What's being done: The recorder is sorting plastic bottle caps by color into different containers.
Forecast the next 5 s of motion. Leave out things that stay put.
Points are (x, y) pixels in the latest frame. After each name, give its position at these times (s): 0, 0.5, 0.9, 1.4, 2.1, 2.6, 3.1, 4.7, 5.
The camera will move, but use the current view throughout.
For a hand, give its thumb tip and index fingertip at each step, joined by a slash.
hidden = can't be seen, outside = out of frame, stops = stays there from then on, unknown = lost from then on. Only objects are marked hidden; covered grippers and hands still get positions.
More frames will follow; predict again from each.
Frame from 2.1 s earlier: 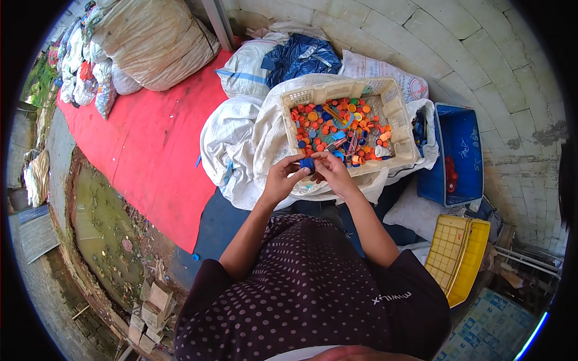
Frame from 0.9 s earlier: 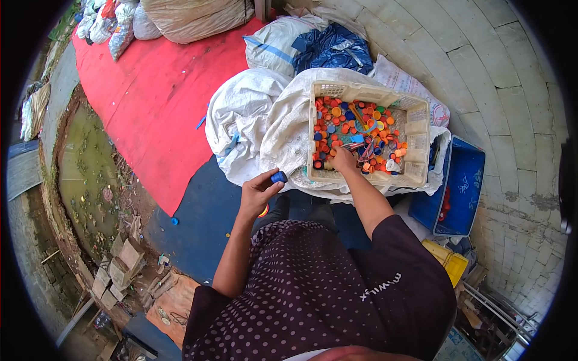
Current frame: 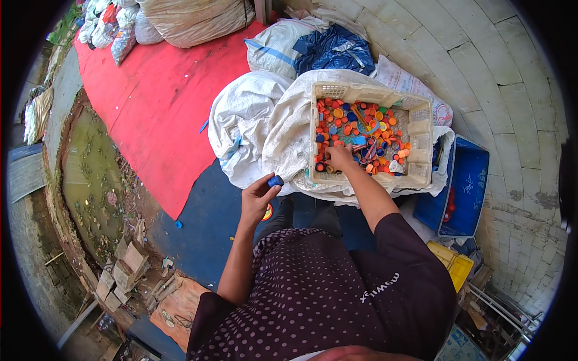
stack of dark blue bottle caps: (275, 181) (276, 183) (284, 175) (271, 171) (309, 202) (327, 224) (323, 211) (388, 207) (409, 252)
dark blue bottle cap: hidden hidden (335, 155) (335, 150) (324, 192) (333, 219) (329, 205) hidden hidden
left hand: (279, 188)/(274, 174) (280, 188)/(275, 174) (288, 182)/(284, 167) (275, 176)/(270, 162) (314, 211)/(306, 194) (331, 231)/(330, 218) (331, 219)/(326, 203) (383, 214)/(394, 203) (401, 256)/(414, 250)
right hand: (329, 163)/(329, 157) (330, 168)/(329, 161) (328, 161)/(335, 151) (328, 153)/(331, 147) (325, 202)/(321, 187) (334, 225)/(328, 211) (330, 212)/(329, 200) (388, 212)/(387, 206) (410, 257)/(409, 250)

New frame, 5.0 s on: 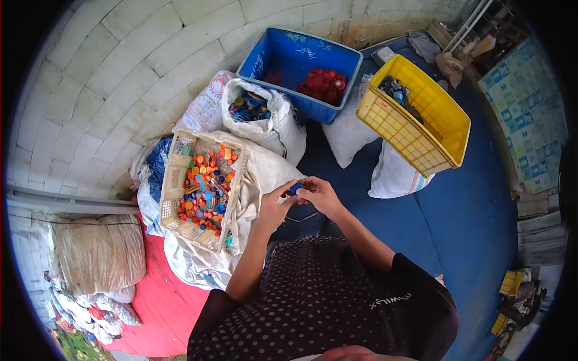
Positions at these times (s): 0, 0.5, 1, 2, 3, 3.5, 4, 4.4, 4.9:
stack of dark blue bottle caps: (296, 189) (406, 177) (434, 176) (415, 103) hidden hidden hidden hidden hidden
left hand: (298, 198)/(295, 181) (404, 183)/(406, 172) (431, 180)/(433, 173) (417, 100)/(411, 104) (423, 125)/(421, 126) (393, 161)/(391, 161) (322, 220)/(322, 218) (271, 256)/(271, 252) (248, 253)/(249, 250)
right hand: (299, 190)/(297, 185) (409, 179)/(408, 176) (438, 178)/(435, 177) (421, 103)/(415, 108) (437, 131)/(430, 130) (410, 154)/(403, 154) (346, 190)/(341, 191) (295, 212)/(292, 212) (231, 197)/(231, 196)

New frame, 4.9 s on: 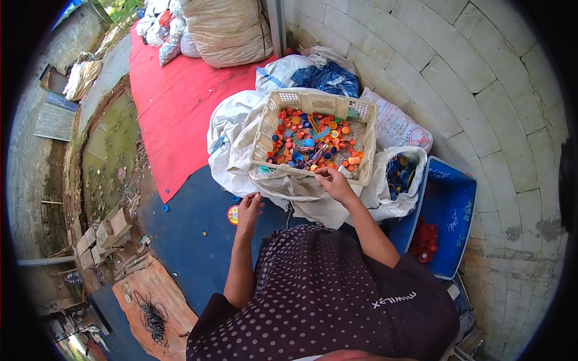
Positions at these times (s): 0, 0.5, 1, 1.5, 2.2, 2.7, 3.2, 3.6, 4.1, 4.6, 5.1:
dark blue bottle caps: hidden hidden hidden (313, 141) (269, 163) (306, 144) (321, 143) (326, 146) (327, 149) (324, 158) (309, 144)
dark blue bottle cap: hidden hidden hidden hidden hidden (342, 143) (353, 141) (336, 143) (329, 152) hidden hidden
left hand: (258, 195)/(260, 194) (303, 145)/(297, 155) (323, 158)/(325, 155) (315, 146)/(311, 145) (267, 163)/(262, 165) (304, 141)/(298, 142) (319, 141)/(314, 142) (322, 143)/(320, 144) (325, 149)/(327, 144) (323, 163)/(324, 158) (309, 151)/(310, 146)
right hand: (316, 176)/(316, 174) (369, 145)/(367, 144) (377, 170)/(376, 167) (359, 162)/(359, 160) (342, 165)/(344, 163) (338, 147)/(344, 143) (352, 145)/(355, 139) (335, 148)/(341, 141) (326, 154)/(332, 142) (324, 165)/(327, 150) (317, 157)/(318, 141)

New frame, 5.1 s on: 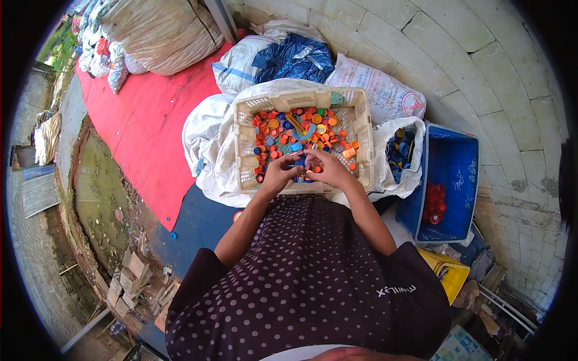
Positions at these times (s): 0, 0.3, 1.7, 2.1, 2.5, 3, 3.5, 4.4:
dark blue bottle caps: (300, 161) (278, 161) (308, 191) (354, 236) (401, 288) (410, 306) (448, 299) hidden
left hand: (301, 169)/(301, 161) (279, 165)/(278, 155) (304, 197)/(309, 184) (349, 241)/(354, 232) (396, 287)/(403, 284) (410, 305)/(413, 303) (447, 301)/(451, 295) (403, 293)/(403, 290)
right hand: (312, 174)/(308, 155) (332, 155)/(327, 145) (316, 193)/(313, 190) (362, 236)/(360, 237) (402, 291)/(401, 291) (409, 309)/(410, 307) (446, 302)/(446, 300) (417, 305)/(417, 304)

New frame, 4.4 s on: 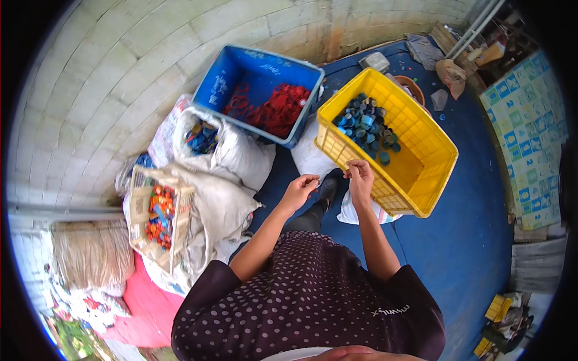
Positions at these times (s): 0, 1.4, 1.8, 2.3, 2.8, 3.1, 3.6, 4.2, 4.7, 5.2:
dark blue bottle caps: hidden hidden hidden hidden hidden hidden hidden (143, 252) (160, 266) (155, 265)
left hand: (315, 182)/(318, 179) (175, 294)/(177, 290) (165, 260)/(170, 262) (174, 245)/(175, 243) (171, 242)/(173, 243) (169, 241)/(168, 240) (152, 244)/(146, 241) (148, 251)/(138, 251) (164, 263)/(154, 266) (158, 263)/(148, 265)
right hand: (353, 164)/(351, 163) (166, 258)/(166, 257) (165, 229)/(166, 228) (172, 209)/(172, 207) (175, 219)/(176, 216) (171, 218)/(172, 215) (154, 235)/(156, 236) (153, 226)/(155, 225) (182, 217)/(184, 216) (180, 218)/(182, 216)

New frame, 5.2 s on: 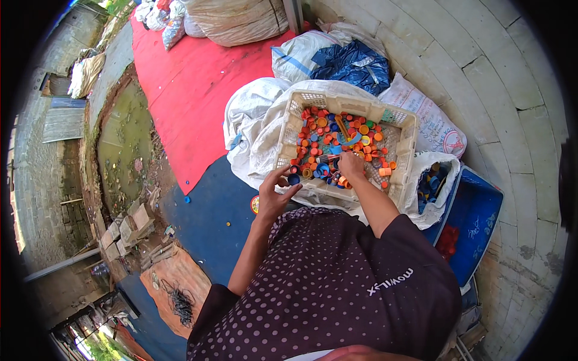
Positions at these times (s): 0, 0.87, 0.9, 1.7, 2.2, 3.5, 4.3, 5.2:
dark blue bottle caps: (294, 180) (337, 177) (336, 177) (277, 172) (273, 180) (328, 170) (346, 274) (363, 349)
left hand: (299, 186)/(289, 165) (334, 185)/(339, 167) (332, 185)/(337, 167) (281, 179)/(271, 166) (277, 186)/(268, 174) (325, 176)/(332, 160) (339, 278)/(350, 275) (360, 350)/(368, 347)
right hand: (343, 160)/(343, 160) (342, 176)/(344, 179) (340, 176)/(343, 178) (354, 155)/(355, 150) (351, 157)/(353, 154) (326, 175)/(341, 171) (349, 281)/(351, 270) (360, 352)/(364, 348)

